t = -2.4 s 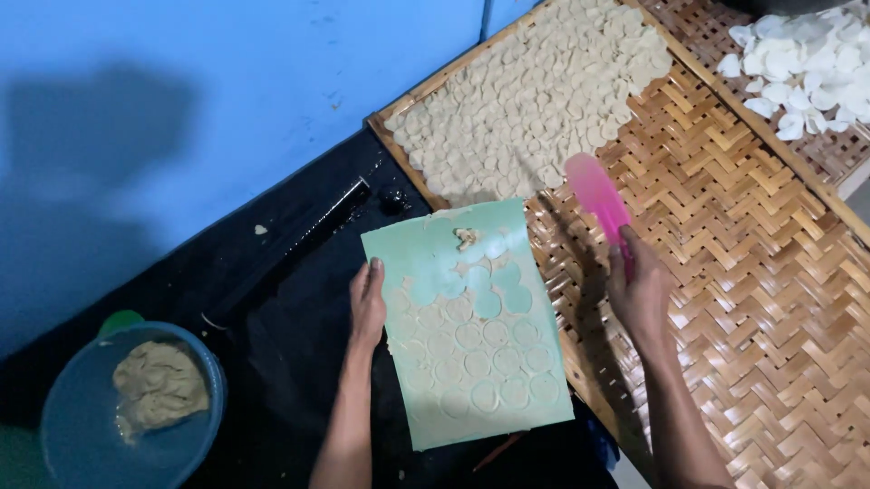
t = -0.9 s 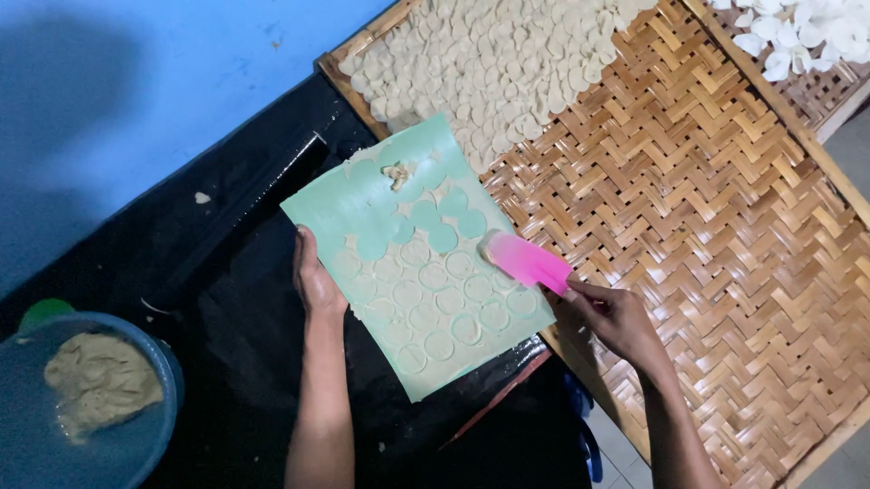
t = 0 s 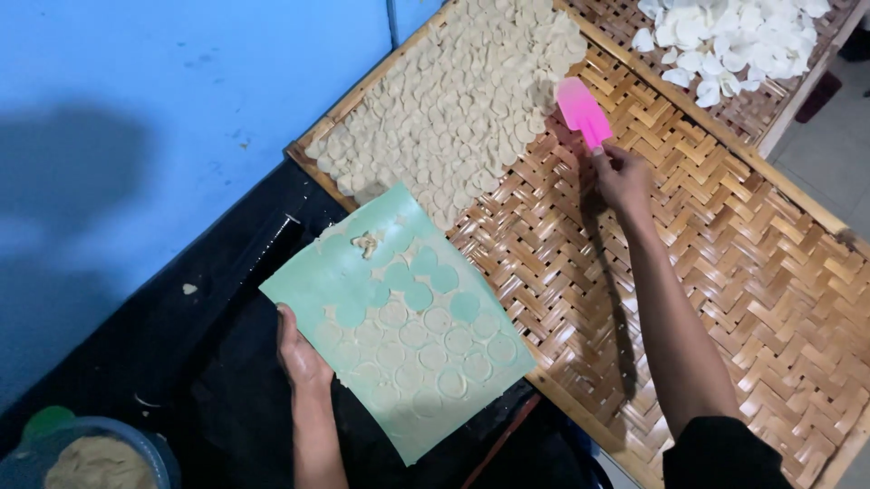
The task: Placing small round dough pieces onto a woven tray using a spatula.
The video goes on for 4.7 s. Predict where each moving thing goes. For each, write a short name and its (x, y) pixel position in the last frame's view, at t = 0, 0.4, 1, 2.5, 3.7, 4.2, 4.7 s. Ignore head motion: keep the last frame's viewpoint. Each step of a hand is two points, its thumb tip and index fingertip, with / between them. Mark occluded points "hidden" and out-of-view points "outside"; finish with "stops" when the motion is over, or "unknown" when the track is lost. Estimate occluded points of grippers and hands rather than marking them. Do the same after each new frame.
pink spatula: (586, 117) (592, 116) (545, 162) (379, 310) (591, 137) (603, 103) (606, 101)
round dough piece: hidden hidden hidden (350, 302) (576, 106) (580, 77) (578, 75)
left hand: (280, 305)/(299, 282) (285, 303)/(302, 280) (286, 298)/(308, 276) (281, 296)/(311, 273) (281, 298)/(312, 271) (288, 292)/(313, 271) (293, 293)/(318, 270)
right hand: (599, 150)/(601, 146) (601, 145)/(603, 145) (565, 203)/(572, 185) (423, 335)/(414, 314) (594, 178)/(599, 168) (603, 133)/(616, 125) (621, 145)/(623, 120)

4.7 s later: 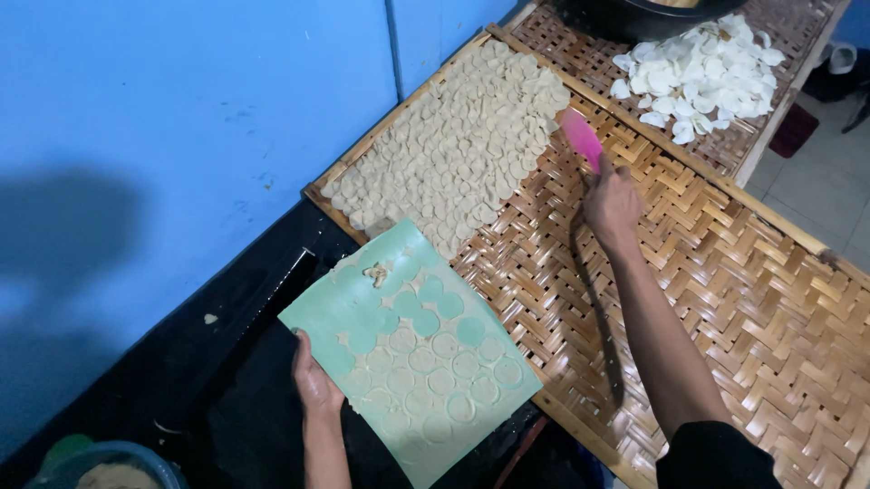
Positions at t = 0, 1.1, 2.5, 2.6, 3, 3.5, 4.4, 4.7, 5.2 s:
green plastic sheet: (411, 350) (409, 350) (404, 353) (404, 351) (406, 357) (417, 369) (423, 274) (456, 299) (413, 330)
pink spatula: (585, 140) (525, 340) (386, 312) (392, 289) (427, 299) (454, 282) (530, 310) (585, 320) (511, 300)
clump of dough scraps: (377, 273) (380, 277) (370, 277) (351, 277) (371, 283) (381, 292) (352, 307) (393, 351) (450, 412)
left hand: (297, 332)/(321, 309) (301, 334)/(313, 312) (297, 334)/(314, 311) (297, 333)/(317, 313) (302, 332)/(324, 315) (319, 326)/(333, 351) (424, 389)/(425, 362) (367, 370)/(389, 348) (362, 365)/(368, 345)
right hand: (602, 179)/(602, 156) (555, 369)/(561, 355) (452, 333)/(418, 311) (450, 326)/(427, 300) (462, 327)/(449, 300) (477, 324)/(479, 303) (455, 362)/(454, 365) (508, 372)/(499, 353) (523, 348)/(529, 337)

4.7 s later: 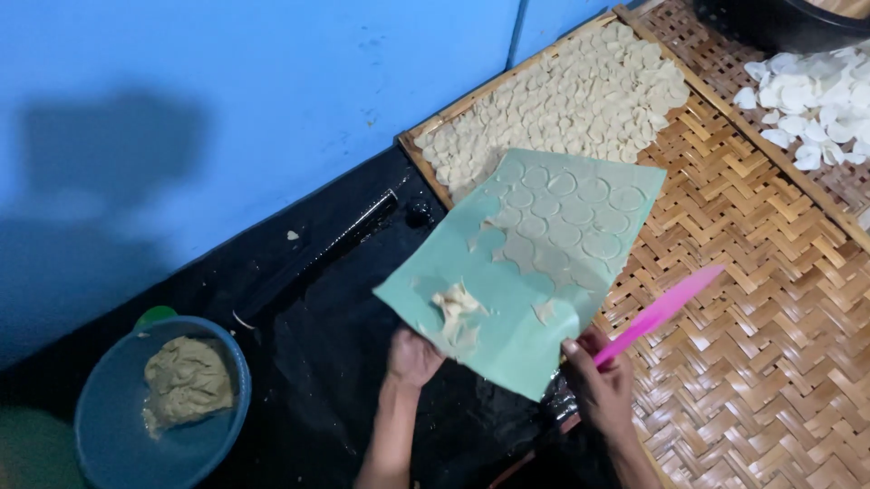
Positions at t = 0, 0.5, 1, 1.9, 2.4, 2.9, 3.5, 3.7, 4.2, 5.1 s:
green plastic sheet: (527, 269) (474, 292) (459, 296) (460, 293) (461, 292) (463, 296) (478, 300) stops
pink spatula: (659, 311) (576, 285) (569, 292) (562, 294) (560, 292) (651, 193) (679, 140) (689, 139) (570, 241) (544, 324)
round dough piece: hidden hidden (522, 275) (523, 272) (522, 264) (624, 162) (654, 114) (655, 116) hidden hidden
clump of dough scraps: (457, 304) (495, 375) (488, 366) (489, 365) (489, 365) (487, 370) (491, 369) stops
left hand: (428, 317)/(449, 303) (423, 312)/(428, 298) (412, 312)/(415, 299) (412, 313)/(415, 302) (412, 313)/(415, 300) (414, 308)/(418, 295) (424, 301)/(429, 291) stops
right hand: (569, 346)/(560, 328) (579, 332)/(586, 324) (592, 336)/(599, 320) (587, 331)/(589, 318) (588, 332)/(581, 328) (656, 233)/(652, 227) (682, 168)/(684, 170) (693, 168)/(695, 167) (596, 280)/(601, 265) (568, 366)/(571, 346)

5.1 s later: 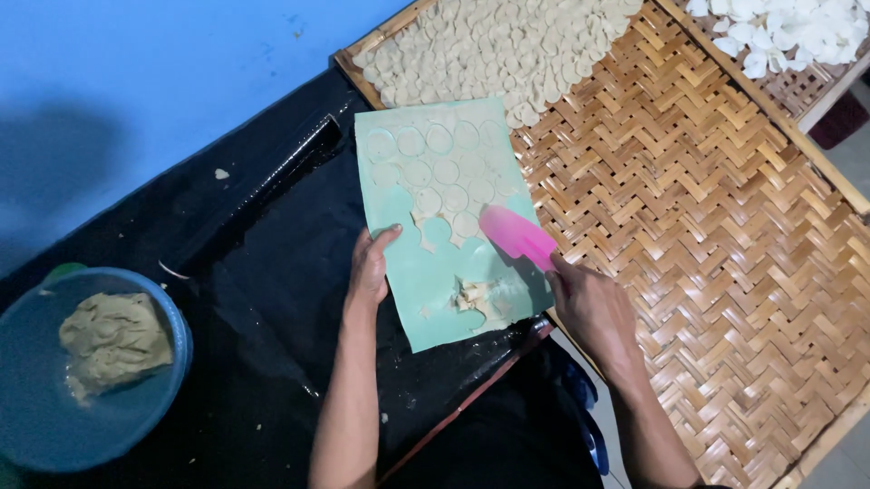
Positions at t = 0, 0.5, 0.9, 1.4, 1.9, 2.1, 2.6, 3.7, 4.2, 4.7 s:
green plastic sheet: (451, 221) (454, 225) (453, 223) (456, 230) (461, 233) (459, 232) (458, 225) (454, 202) stops
pink spatula: (522, 238) (509, 244) (506, 237) (590, 160) (667, 36) (662, 36) (677, 41) (478, 224) (441, 202) (472, 186)
round dough piece: (465, 224) (467, 225) (470, 213) (566, 124) (651, 2) (642, 6) (643, 5) hidden hidden hidden
round dough piece: (427, 202) (427, 204) (426, 203) (427, 209) (432, 206) (432, 206) (431, 200) (431, 182) (430, 182) hidden
round dough piece: (454, 200) (454, 201) (453, 198) (455, 205) (460, 202) (459, 203) (458, 198) (457, 179) (456, 180) hidden
clump of dough scraps: (474, 295) (472, 301) (474, 296) (473, 301) (474, 297) (473, 297) (471, 292) (469, 275) stops
left hand: (396, 230)/(400, 215) (396, 231)/(397, 217) (397, 232)/(398, 219) (395, 231)/(398, 220) (397, 223)/(399, 212) (397, 222)/(402, 214) (388, 213)/(398, 207) (402, 199)/(394, 195) (416, 210)/(390, 188) (395, 202)/(386, 191)
right hand: (547, 276)/(549, 258) (540, 275)/(542, 263) (544, 272)/(542, 260) (605, 208)/(607, 197) (672, 71)/(680, 64) (664, 69)/(673, 60) (671, 95)/(687, 70) (521, 258)/(514, 237) (496, 236)/(479, 208) (508, 226)/(505, 207)

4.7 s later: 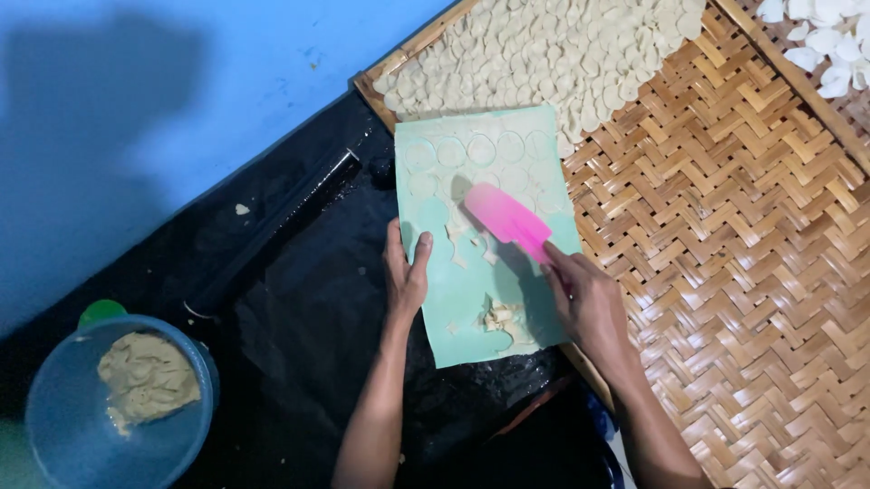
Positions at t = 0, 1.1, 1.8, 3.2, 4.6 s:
pink spatula: (510, 221) (502, 231) (477, 287) (519, 236) (563, 202)
round dough piece: hidden hidden (466, 217) (466, 218) (521, 176)
right hand: (547, 268)/(545, 245) (537, 283)/(535, 254) (537, 323)/(512, 294) (551, 284)/(551, 260) (588, 255)/(590, 235)

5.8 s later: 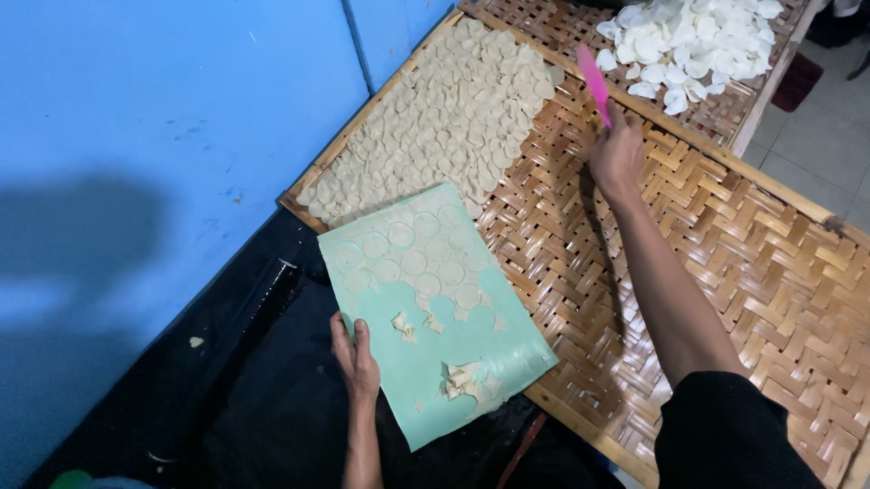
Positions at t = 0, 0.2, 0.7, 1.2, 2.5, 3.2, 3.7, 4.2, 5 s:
pink spatula: (595, 84) (560, 125) (481, 296) (455, 296) (453, 310) (477, 306) (473, 299) (472, 301) (462, 297)
right hand: (602, 131)/(607, 104) (574, 171)/(580, 153) (516, 335)/(517, 312) (493, 337)/(489, 309) (492, 351)/(486, 326) (512, 351)/(509, 327) (508, 341)/(505, 315) (509, 342)/(505, 317) (502, 334)/(497, 316)

